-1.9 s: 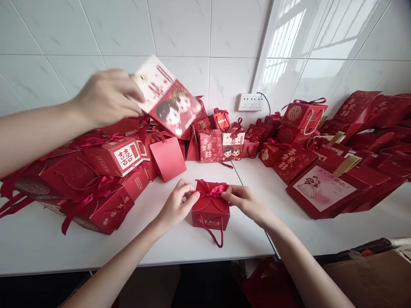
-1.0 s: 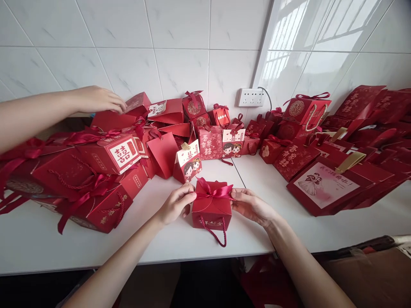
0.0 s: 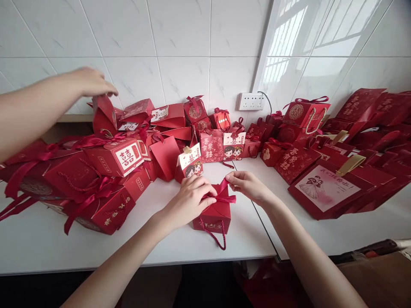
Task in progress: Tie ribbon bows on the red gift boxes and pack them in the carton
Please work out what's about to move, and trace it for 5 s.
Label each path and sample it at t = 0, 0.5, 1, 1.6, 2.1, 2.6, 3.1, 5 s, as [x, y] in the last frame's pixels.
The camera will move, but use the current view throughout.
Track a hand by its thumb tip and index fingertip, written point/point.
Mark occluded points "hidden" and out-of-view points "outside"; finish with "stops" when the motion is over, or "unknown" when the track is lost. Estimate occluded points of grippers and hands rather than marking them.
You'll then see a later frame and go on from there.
red gift box with ribbon bow and cord handle: [213, 210] [213, 211] [213, 210] [215, 211] [215, 210] [218, 213] [218, 212] [223, 237]
left hand: [214, 199]/[215, 198] [213, 197]/[217, 201] [209, 195]/[211, 186] [201, 195]/[195, 203] [204, 193]/[195, 205] [203, 198]/[194, 208] [199, 193]/[194, 203] [212, 218]/[221, 213]
right hand: [225, 176]/[227, 184] [214, 179]/[217, 182] [211, 165]/[214, 173] [199, 178]/[206, 181] [222, 204]/[246, 216] [228, 206]/[238, 209] [236, 198]/[233, 203] unknown

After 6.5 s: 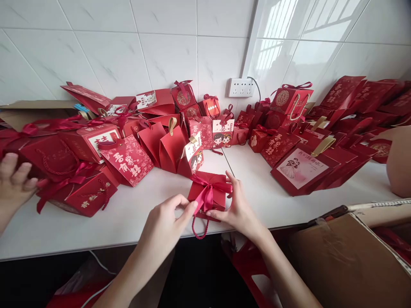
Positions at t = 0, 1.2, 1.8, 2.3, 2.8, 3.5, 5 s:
red gift box with ribbon bow and cord handle: [208, 196] [204, 205] [204, 206] stops
left hand: [196, 200]/[188, 215] [192, 185]/[190, 191] [196, 191]/[194, 192] [209, 196]/[207, 197] [209, 195]/[206, 196] [208, 193]/[205, 197] [190, 190]/[183, 203]
right hand: [207, 212]/[225, 171] [205, 220]/[200, 221] [214, 224]/[205, 226] [205, 229]/[198, 233] [227, 209]/[234, 230] [223, 230]/[236, 252] [223, 193]/[227, 203]

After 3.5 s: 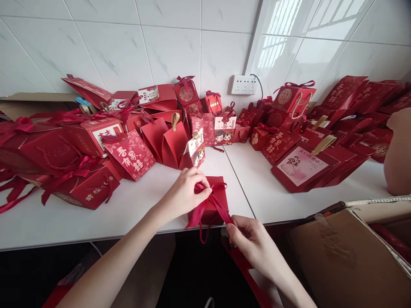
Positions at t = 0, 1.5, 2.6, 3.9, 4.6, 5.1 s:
left hand: [210, 188]/[208, 192] [193, 184]/[186, 197] [209, 193]/[210, 194] [196, 177]/[188, 186] [194, 186]/[184, 201] [199, 192]/[196, 197]
right hand: [225, 223]/[237, 244] [226, 187]/[229, 198] [202, 228]/[192, 228] [226, 171]/[236, 200] [231, 187]/[235, 202] [214, 224]/[231, 172]

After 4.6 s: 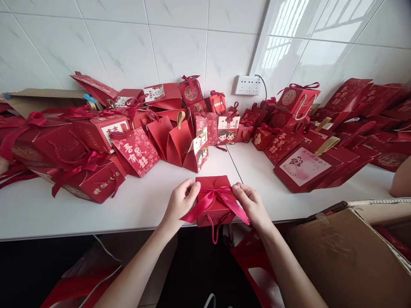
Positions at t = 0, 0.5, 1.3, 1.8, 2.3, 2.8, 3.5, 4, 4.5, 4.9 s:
red gift box with ribbon bow and cord handle: [215, 201] [215, 197] [306, 252] hidden hidden outside [364, 244] hidden hidden hidden
left hand: [199, 183]/[189, 197] [205, 187]/[202, 192] [230, 184]/[224, 197] outside outside outside outside [338, 261]/[370, 251] [168, 143]/[156, 135] [172, 151]/[163, 141]
right hand: [236, 184]/[239, 199] [218, 219]/[236, 170] [298, 276]/outside unknown

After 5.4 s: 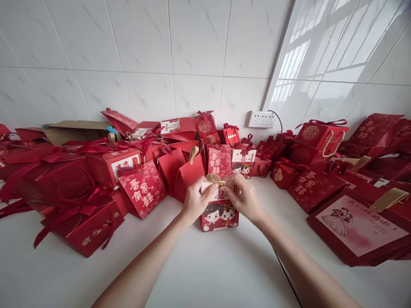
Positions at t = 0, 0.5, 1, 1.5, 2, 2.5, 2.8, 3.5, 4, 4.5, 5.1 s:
cartoon couple gift box with gold loop: [220, 208] [217, 211] [214, 219] [220, 222] [219, 224] [219, 226] [218, 226] [219, 225] [217, 223] [217, 222] [230, 189]
left hand: [217, 184]/[216, 183] [227, 216]/[230, 193] [214, 190]/[210, 181] [225, 197]/[220, 201] [217, 193]/[222, 192] [217, 193]/[224, 191] [217, 193]/[223, 191] [218, 197]/[224, 188] [220, 198]/[214, 178] [220, 197]/[210, 184] [220, 196]/[210, 179]
right hand: [223, 185]/[223, 184] [232, 190]/[225, 201] [222, 195]/[225, 185] [226, 192]/[225, 190] [230, 200]/[221, 199] [230, 201]/[227, 205] [229, 205]/[227, 206] [226, 200]/[226, 200] [225, 197]/[224, 197] [225, 198]/[225, 199] [246, 175]/[242, 175]

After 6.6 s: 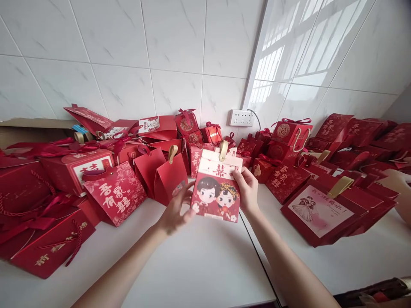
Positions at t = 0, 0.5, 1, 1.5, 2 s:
cartoon couple gift box with gold loop: [217, 187] [214, 195] [213, 192] [209, 189] [223, 200]
left hand: [198, 211]/[198, 183] [199, 228]/[193, 190] [205, 214]/[191, 183] [186, 181]/[198, 190] [216, 235]/[215, 200]
right hand: [232, 171]/[233, 177] [233, 174]/[231, 181] [225, 177]/[224, 174] [228, 170]/[222, 180] [242, 174]/[240, 182]

